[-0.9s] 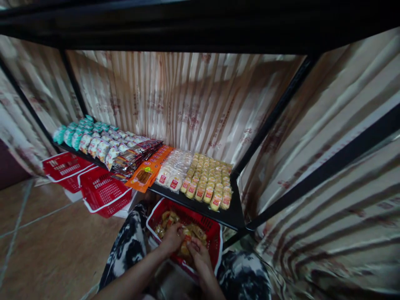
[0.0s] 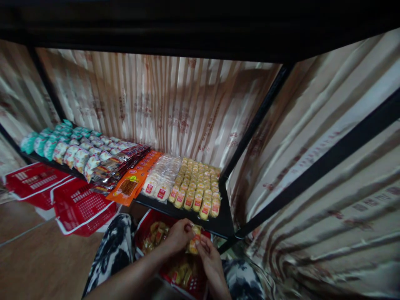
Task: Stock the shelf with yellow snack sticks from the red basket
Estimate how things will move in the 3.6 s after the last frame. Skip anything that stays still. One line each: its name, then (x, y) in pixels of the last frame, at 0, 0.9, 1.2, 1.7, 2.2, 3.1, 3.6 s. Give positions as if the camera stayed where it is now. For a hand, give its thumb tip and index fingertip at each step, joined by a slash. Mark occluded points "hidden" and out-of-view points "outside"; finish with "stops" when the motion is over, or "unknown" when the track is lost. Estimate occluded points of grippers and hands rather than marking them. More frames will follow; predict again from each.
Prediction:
yellow wrapped snack stick: (195, 240) (225, 189) (228, 176) (229, 173) (226, 175) hidden hidden
left hand: (192, 234)/(194, 230) (218, 188)/(221, 186) (223, 177)/(227, 174) (224, 172)/(228, 171) unknown
right hand: (198, 241)/(197, 237) (224, 193)/(225, 189) (228, 180)/(228, 178) (229, 178)/(228, 175) (223, 180)/(222, 178) stops

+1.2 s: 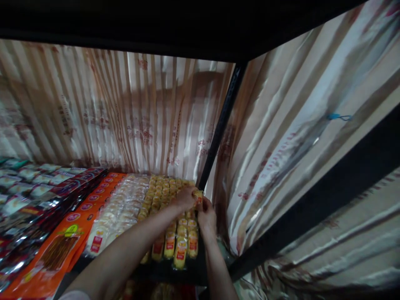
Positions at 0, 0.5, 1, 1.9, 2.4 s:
yellow wrapped snack stick: (198, 198) (200, 189) (198, 191) hidden hidden
left hand: (194, 198)/(198, 191) (196, 187)/(200, 184) unknown

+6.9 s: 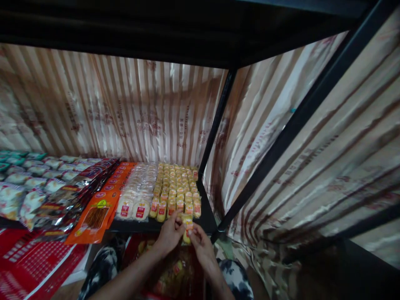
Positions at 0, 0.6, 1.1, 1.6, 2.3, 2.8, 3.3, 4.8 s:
yellow wrapped snack stick: (195, 175) hidden hidden (196, 175) (201, 178) (204, 183) (203, 187) (209, 184)
yellow wrapped snack stick: (188, 230) (204, 175) (201, 173) (190, 166) (189, 169) (195, 169) (198, 173) hidden
left hand: (183, 225)/(184, 214) (201, 175)/(204, 171) (198, 171)/(201, 168) (186, 163)/(186, 161) (185, 166)/(186, 164) (191, 167)/(192, 164) (196, 171)/(198, 169) (204, 173)/(206, 174)
right hand: (189, 230)/(188, 224) (204, 178)/(204, 175) (205, 180)/(205, 176) (200, 174)/(200, 170) (203, 174)/(202, 175) (206, 181)/(207, 177) (204, 184)/(203, 183) (212, 184)/(212, 185)

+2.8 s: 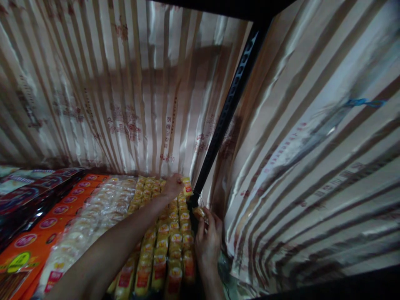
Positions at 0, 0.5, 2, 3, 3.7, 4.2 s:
yellow wrapped snack stick: (199, 214) (198, 216) (208, 209) (193, 209) hidden hidden
left hand: (182, 185)/(184, 180) (188, 192)/(191, 188) (200, 199)/(203, 198) (193, 193)/(195, 193) (198, 202)/(197, 206) (199, 205)/(201, 211)
right hand: (203, 218)/(204, 208) (200, 218)/(199, 213) (213, 217)/(213, 217) (197, 217)/(195, 211) (199, 216)/(199, 211) (202, 215)/(202, 210)

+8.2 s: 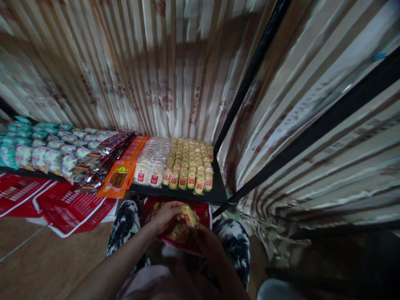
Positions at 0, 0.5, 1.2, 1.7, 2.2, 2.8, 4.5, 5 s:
yellow wrapped snack stick: (189, 217) (193, 207) (207, 179) (217, 150) (217, 155) (214, 159) stops
left hand: (184, 211)/(186, 207) (188, 207)/(186, 203) (207, 182)/(207, 175) (218, 152)/(221, 147) (216, 154)/(219, 152) (214, 155)/(216, 152) (167, 202)/(168, 201) unknown
right hand: (193, 232)/(191, 230) (202, 213)/(198, 210) (210, 181)/(210, 176) (222, 151)/(222, 148) (221, 157)/(219, 155) (218, 159)/(214, 162) (168, 208)/(165, 206) unknown

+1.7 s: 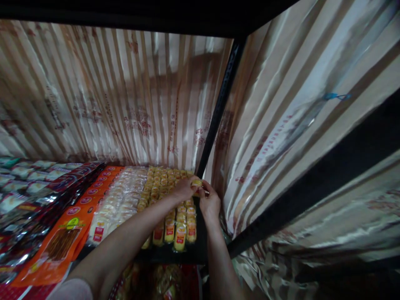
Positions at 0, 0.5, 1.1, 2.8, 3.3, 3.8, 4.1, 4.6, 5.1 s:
yellow wrapped snack stick: (196, 183) (198, 187) (196, 192) stops
yellow wrapped snack stick: hidden hidden hidden hidden hidden hidden (146, 299) outside outside
left hand: (197, 188)/(201, 181) (197, 187)/(200, 184) (194, 189)/(197, 185) (138, 264)/(139, 260) unknown
right hand: (202, 188)/(202, 182) (202, 192)/(201, 187) (199, 195)/(195, 195) (137, 275)/(134, 271) unknown

